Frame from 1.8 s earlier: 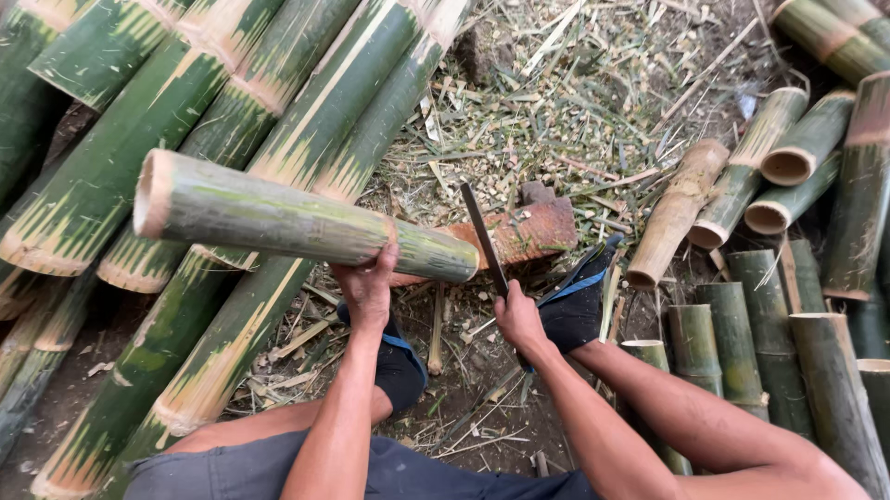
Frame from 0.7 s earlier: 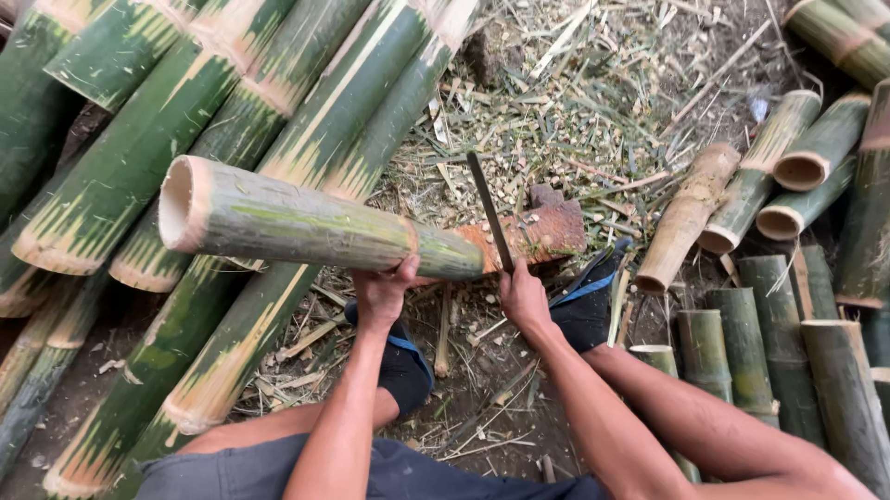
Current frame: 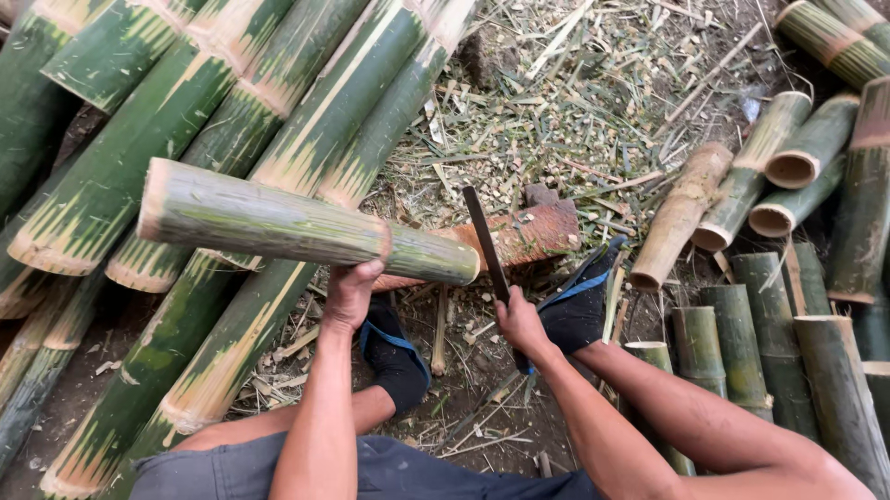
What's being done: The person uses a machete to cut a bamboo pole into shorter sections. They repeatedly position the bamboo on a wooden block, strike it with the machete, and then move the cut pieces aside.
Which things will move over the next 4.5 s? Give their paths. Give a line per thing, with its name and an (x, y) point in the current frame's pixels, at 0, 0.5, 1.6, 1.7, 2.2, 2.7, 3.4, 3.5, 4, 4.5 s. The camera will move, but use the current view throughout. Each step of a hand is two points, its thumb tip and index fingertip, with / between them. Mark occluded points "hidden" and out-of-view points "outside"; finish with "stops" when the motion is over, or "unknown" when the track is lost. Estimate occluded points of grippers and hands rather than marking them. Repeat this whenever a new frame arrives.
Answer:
pale green bamboo section: (309, 229) (483, 200) (825, 244) (844, 232) (889, 182) stops
machete with blue handle: (492, 264) hidden (567, 282) stops
dark green bamboo section with brown patch: hidden outside outside outside outside outside outside outside outside (851, 276)
left hand: (376, 266)/(373, 233) (491, 223)/(480, 197) (624, 302)/(608, 285) (623, 304)/(607, 287) (643, 308)/(630, 290) (691, 308)/(677, 283) (764, 350)/(757, 330) (765, 356)/(760, 336) (779, 385)/(791, 332) (883, 330)/(875, 279)
right hand: (499, 302)/(510, 299) (540, 355)/(533, 293) (755, 306)/(749, 306) (768, 305)/(789, 313) (802, 334)/(805, 328) (827, 360)/(829, 349) (834, 351)/(861, 367) (851, 349)/(889, 377) outside outside

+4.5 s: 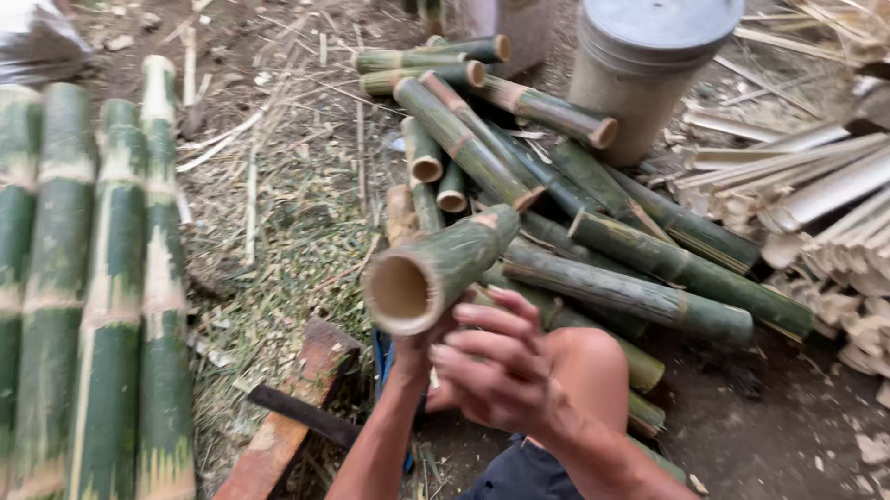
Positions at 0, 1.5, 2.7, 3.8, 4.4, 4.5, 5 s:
machete with blue handle: (313, 418) outside (187, 428) (170, 459) (291, 406) (326, 397) (284, 444)
dark green bamboo section with brown patch: (442, 264) outside outside outside outside outside outside
left hand: (457, 298)/(437, 265) outside outside outside outside outside outside
right hand: (446, 352)/(451, 345) outside (212, 475)/(254, 477) outside/(259, 490) (295, 439)/(318, 436) (338, 425)/(360, 432) (290, 473)/(311, 457)

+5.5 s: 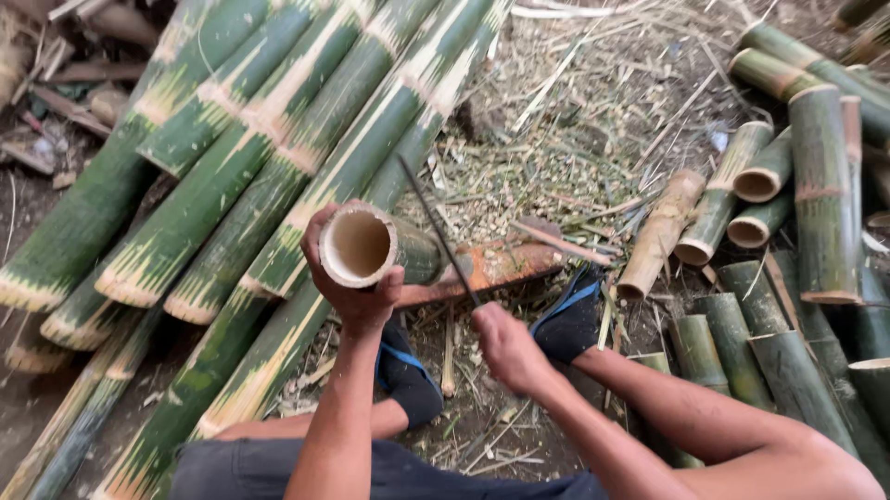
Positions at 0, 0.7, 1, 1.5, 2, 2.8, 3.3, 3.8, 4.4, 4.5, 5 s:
machete with blue handle: (449, 253) (469, 272) (429, 249) (489, 297) (453, 265) (416, 246) (484, 291) (455, 266) (471, 281) (437, 251) (446, 249)
dark green bamboo section with brown patch: (389, 250) (399, 240) (378, 240) (373, 240) (384, 258) (378, 253) (374, 244) (375, 248) (381, 253) (382, 250) (390, 252)
left hand: (397, 272)/(329, 212) (409, 244)/(327, 204) (398, 241)/(313, 216) (346, 231)/(269, 219) (383, 281)/(320, 218) (375, 269)/(305, 227) (327, 266)/(268, 217) (367, 258)/(299, 225) (348, 275)/(308, 218) (349, 280)/(305, 218) (355, 279)/(332, 208)
right hand: (480, 313)/(487, 334) (480, 310)/(480, 335) (466, 328)/(467, 340) (499, 326)/(502, 353) (466, 305)/(469, 325) (456, 336)/(460, 346) (494, 322)/(498, 348) (468, 302)/(473, 322) (489, 313)/(498, 334) (474, 339)/(481, 349) (481, 330)/(488, 347)

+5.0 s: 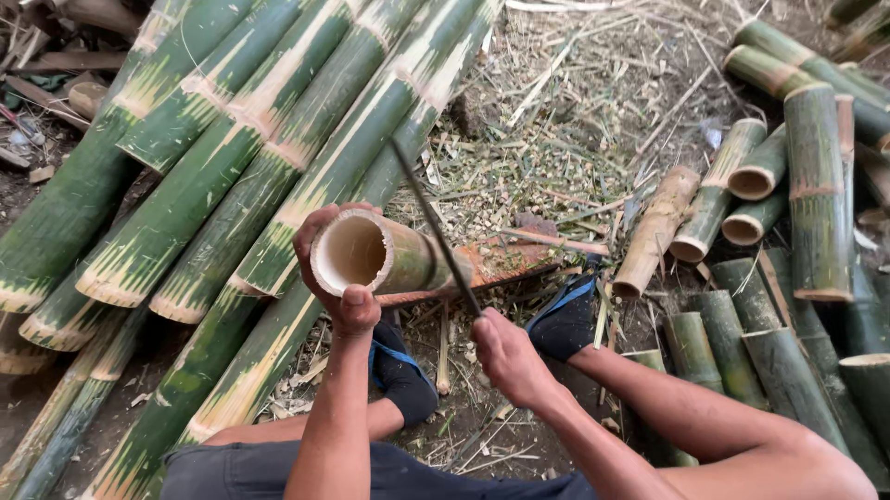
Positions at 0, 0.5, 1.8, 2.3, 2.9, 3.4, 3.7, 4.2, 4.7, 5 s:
machete with blue handle: (445, 250) (487, 285) (439, 262) (463, 271) (493, 298) (423, 265) (483, 286) (485, 289) (503, 292) (499, 297)
dark green bamboo section with brown patch: (392, 258) (386, 248) (400, 254) (376, 249) (385, 243) (397, 242) (387, 252) (390, 256) (390, 243) (384, 240)
left hand: (357, 289)/(330, 212) (325, 275)/(285, 211) (401, 268)/(320, 231) (376, 267)/(297, 231) (382, 253)/(293, 211) (391, 255)/(311, 212) (382, 273)/(311, 219) (381, 295)/(319, 223) (359, 284)/(317, 208) (362, 247)/(275, 213)
right hand: (482, 333)/(489, 349) (504, 324)/(503, 345) (470, 329)/(473, 337) (481, 314)/(483, 338) (502, 327)/(502, 352) (476, 332)/(478, 340) (501, 322)/(505, 349) (504, 328)/(506, 349) (517, 330)/(519, 360) (509, 324)/(513, 351)

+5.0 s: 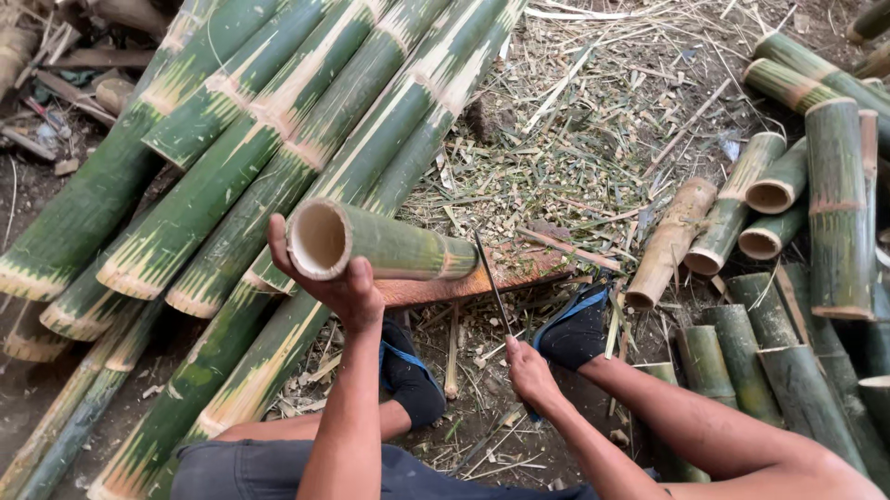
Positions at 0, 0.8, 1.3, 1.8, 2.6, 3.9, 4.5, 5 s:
machete with blue handle: (498, 301) (426, 273) (484, 290) (485, 278) (455, 264) (503, 294) (516, 313) (469, 245)
dark green bamboo section with brown patch: (382, 247) (395, 253) (379, 243) (388, 250) (386, 254) (377, 248) (337, 235) (324, 242)
left hand: (359, 255)/(271, 220) (387, 277)/(319, 221) (372, 249)/(296, 216) (381, 275)/(310, 214) (380, 270)/(305, 226) (381, 264)/(352, 242) (402, 259)/(338, 248) (397, 269)/(338, 258)
right hand: (508, 328)/(512, 356) (471, 346)/(474, 354) (495, 325)/(499, 349) (496, 307)/(499, 339) (483, 333)/(485, 356) (511, 322)/(512, 342) (516, 348)/(528, 345) (488, 310)/(497, 301)

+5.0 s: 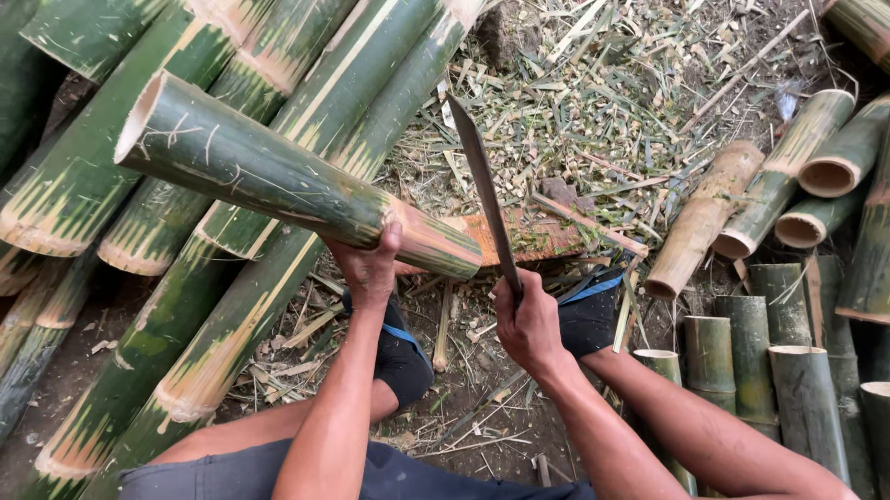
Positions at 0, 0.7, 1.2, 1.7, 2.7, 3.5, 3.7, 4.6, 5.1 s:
machete with blue handle: (488, 201) (480, 220) (493, 236) (476, 225) (485, 204) (469, 230) (463, 218) (486, 193) (494, 197)
left hand: (395, 229)/(317, 201) (398, 225)/(328, 199) (412, 228)/(339, 197) (401, 234)/(347, 200) (399, 235)/(318, 210) (397, 234)/(344, 207) (403, 242)/(343, 204) (400, 228)/(317, 201) (398, 230)/(310, 210)
right hand: (501, 285)/(513, 276) (494, 266)/(501, 265) (501, 273)/(509, 267) (496, 272)/(505, 267) (504, 281)/(514, 276) (488, 272)/(498, 268) (488, 267)/(498, 267) (500, 277)/(512, 273) (507, 269)/(515, 270)

